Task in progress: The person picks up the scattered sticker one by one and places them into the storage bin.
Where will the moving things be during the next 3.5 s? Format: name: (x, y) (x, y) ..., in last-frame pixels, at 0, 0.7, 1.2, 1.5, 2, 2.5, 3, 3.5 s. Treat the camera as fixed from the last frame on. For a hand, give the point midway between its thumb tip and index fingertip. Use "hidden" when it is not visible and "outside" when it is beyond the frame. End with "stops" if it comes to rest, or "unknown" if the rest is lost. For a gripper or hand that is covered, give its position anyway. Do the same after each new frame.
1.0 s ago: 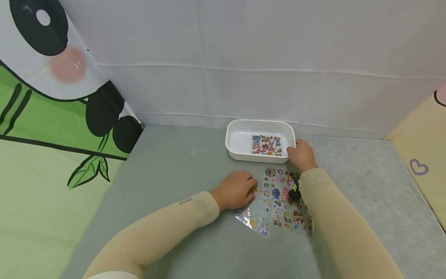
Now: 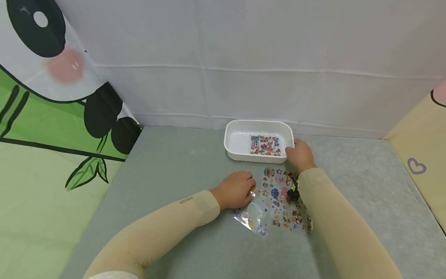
clear sticker sheet with sparse pastel stickers: (255, 212) (254, 213) (254, 213) (252, 211) (252, 205) (252, 194) (250, 182) (246, 163)
left hand: (246, 192) (246, 194) (245, 193) (244, 193) (240, 188) (239, 180) (236, 170) (232, 152)

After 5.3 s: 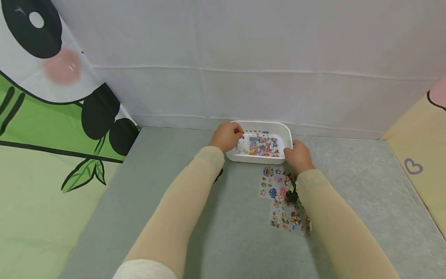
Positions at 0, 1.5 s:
left hand: (236, 135) (256, 142)

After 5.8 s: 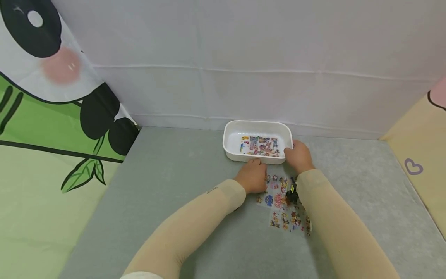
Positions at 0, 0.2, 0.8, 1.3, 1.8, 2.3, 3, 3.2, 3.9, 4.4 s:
clear sticker sheet with pink and blue cartoons: (273, 191) (273, 191) (273, 190) (271, 189) (269, 187) (266, 187) (264, 176) (260, 169) (252, 146) (253, 133)
left hand: (257, 180) (257, 181) (257, 180) (253, 176) (251, 173) (251, 171) (247, 161) (243, 155) (235, 133) (235, 121)

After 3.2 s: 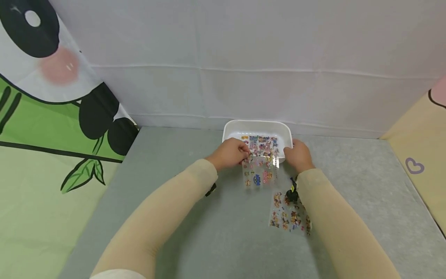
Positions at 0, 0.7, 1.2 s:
clear sticker sheet with pink and blue cartoons: (260, 169) (252, 146) (252, 133)
left hand: (242, 155) (235, 133) (234, 121)

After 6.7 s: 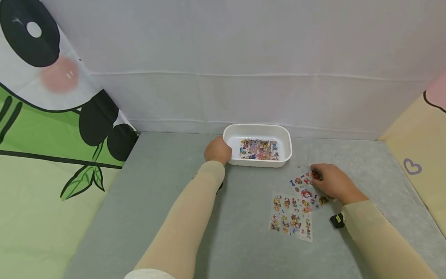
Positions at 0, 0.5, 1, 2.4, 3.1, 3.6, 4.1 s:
clear sticker sheet with red cartoon badges: (311, 191) (312, 190) (313, 189) (313, 187) (317, 174) (298, 159) (277, 148)
right hand: (304, 173) (305, 177) (307, 177) (312, 171) (318, 159) (303, 146) (285, 139)

